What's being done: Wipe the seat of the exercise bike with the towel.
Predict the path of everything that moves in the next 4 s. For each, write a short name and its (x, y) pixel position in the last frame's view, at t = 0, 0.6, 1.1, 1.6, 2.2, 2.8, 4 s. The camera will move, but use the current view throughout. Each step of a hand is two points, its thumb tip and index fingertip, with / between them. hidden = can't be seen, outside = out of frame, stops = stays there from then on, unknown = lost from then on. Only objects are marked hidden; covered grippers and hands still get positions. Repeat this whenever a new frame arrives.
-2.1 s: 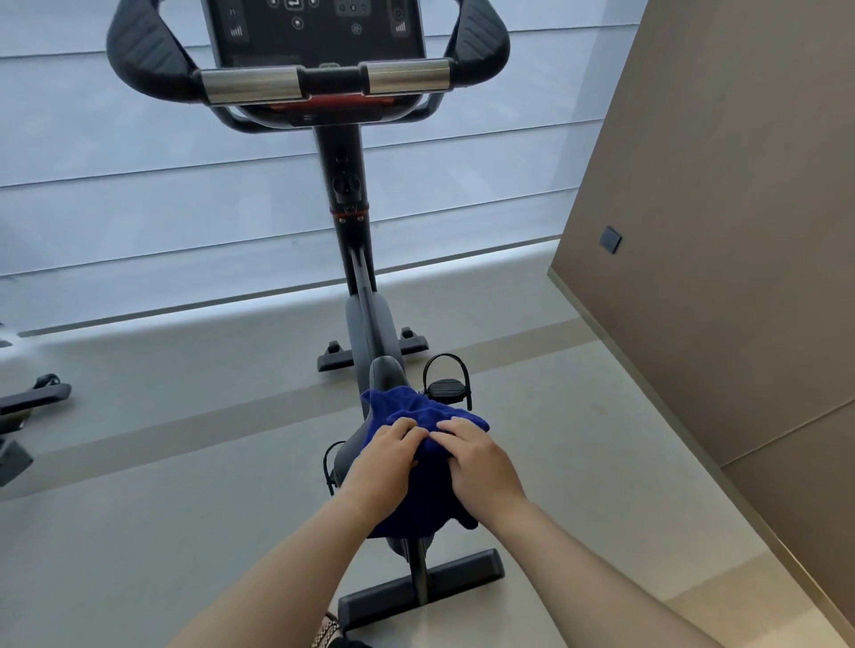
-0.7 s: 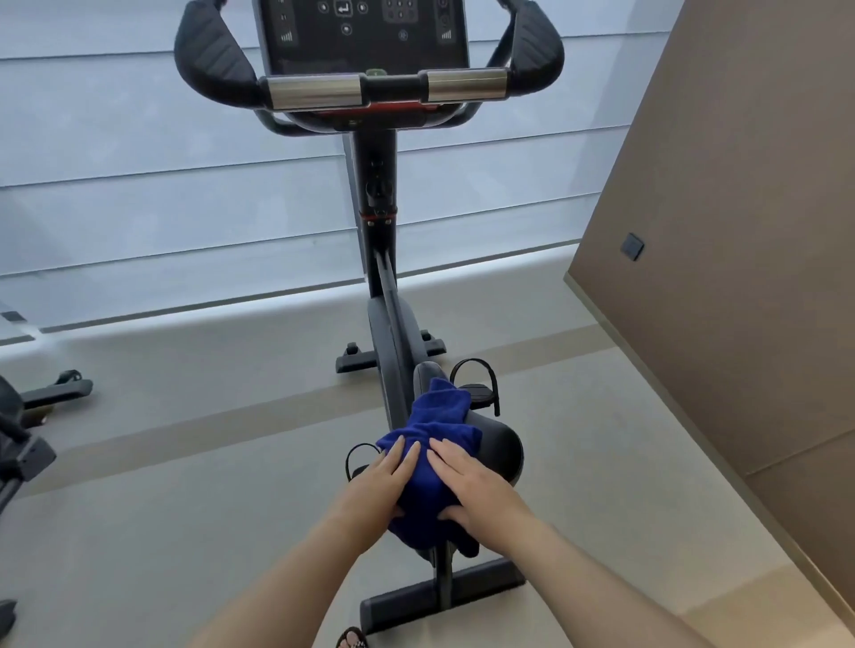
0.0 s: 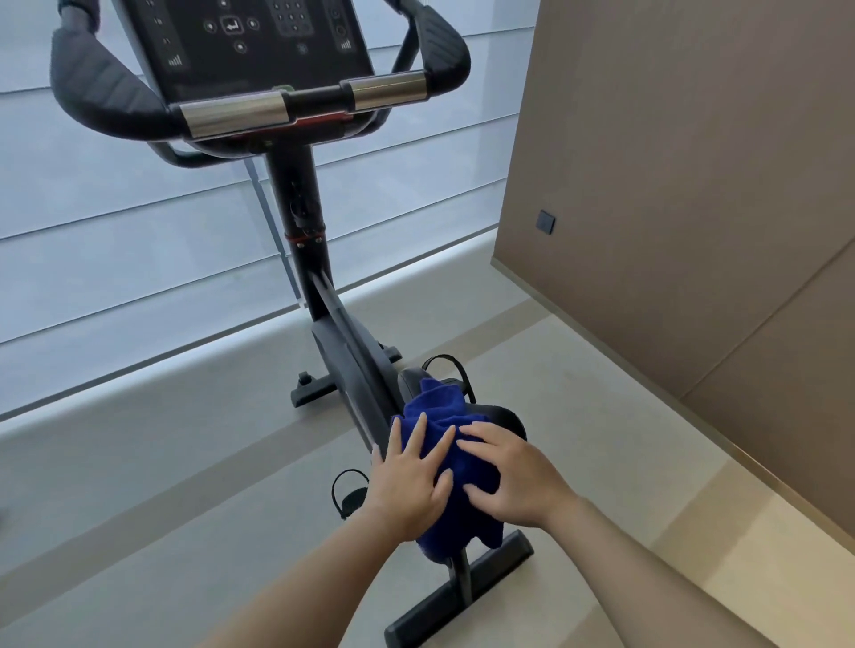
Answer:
blue towel: (449, 470) (454, 455) (455, 431) (465, 429) (471, 437) (464, 443) (452, 463)
left hand: (449, 466)/(452, 421) (478, 430)/(464, 390) (471, 388)/(456, 371) (508, 388)/(502, 387) (523, 427)/(521, 399) (462, 468)/(446, 415) (473, 491)/(467, 430)
right hand: (464, 483)/(453, 435) (501, 421)/(493, 398) (501, 393)/(492, 372) (523, 382)/(508, 366) (531, 401)/(513, 385) (462, 454)/(476, 399) (479, 488)/(462, 452)

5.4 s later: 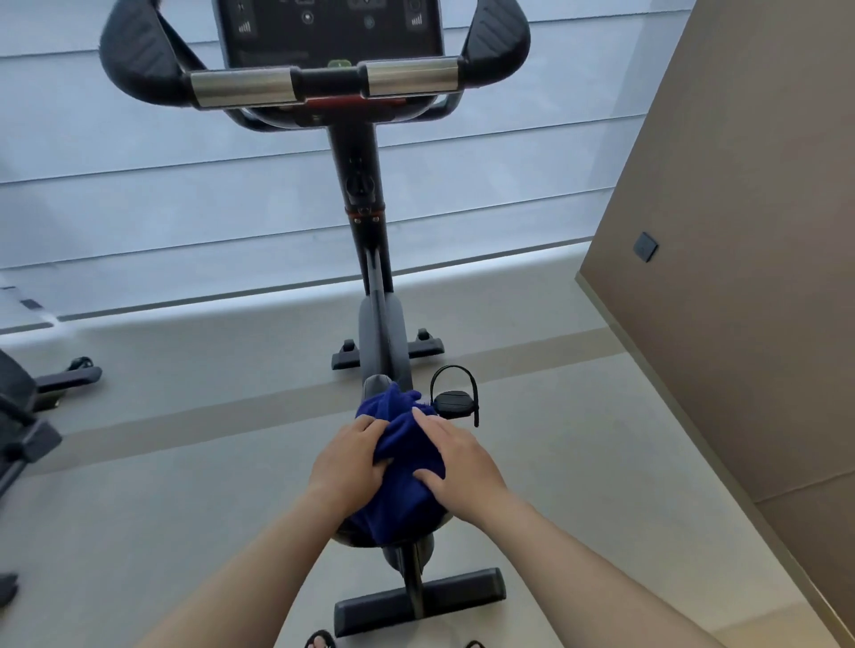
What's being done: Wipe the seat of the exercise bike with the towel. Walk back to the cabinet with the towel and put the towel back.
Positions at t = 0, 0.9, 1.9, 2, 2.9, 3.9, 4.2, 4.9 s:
blue towel: (398, 464) (391, 459) outside outside outside hidden hidden hidden
left hand: (392, 451)/(394, 425) (378, 444)/(392, 435) outside outside outside unknown
right hand: (415, 468)/(415, 407) (407, 469)/(450, 411) outside outside outside unknown

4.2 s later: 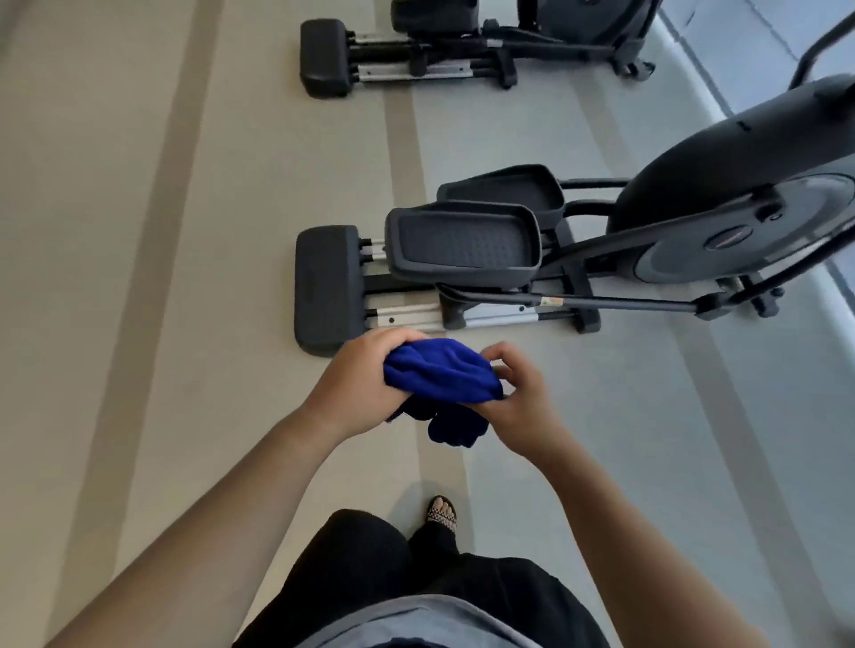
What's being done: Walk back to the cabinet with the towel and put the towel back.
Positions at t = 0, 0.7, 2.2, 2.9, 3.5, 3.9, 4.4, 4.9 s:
blue towel: (444, 383) (38, 183) outside outside outside outside outside outside
left hand: (418, 377)/(435, 344) (5, 186)/(1, 144) outside outside outside outside outside outside
right hand: (454, 394)/(476, 372) (84, 193)/(70, 163) outside outside outside outside outside outside

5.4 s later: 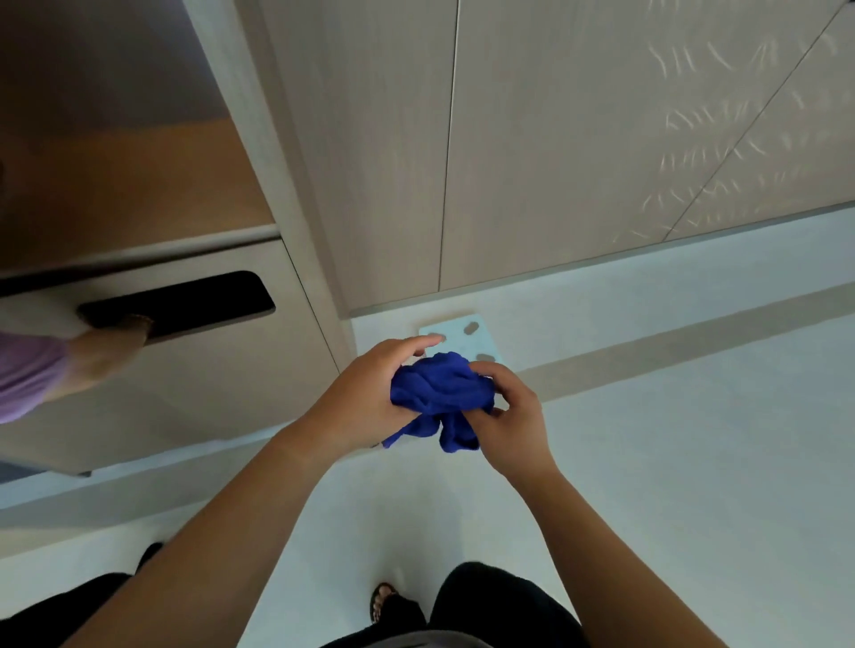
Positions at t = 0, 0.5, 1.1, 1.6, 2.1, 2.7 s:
blue towel: (442, 395) (389, 273) (307, 222) (241, 193) (238, 202) (218, 196)
left hand: (419, 402)/(445, 338) (369, 274)/(391, 255) (290, 221)/(306, 192) (217, 186)/(230, 160) (231, 219)/(216, 164) (213, 212)/(205, 160)
right hand: (466, 404)/(461, 373) (409, 280)/(413, 245) (338, 227)/(331, 197) (273, 217)/(266, 181) (233, 230)/(249, 188) (227, 226)/(237, 188)

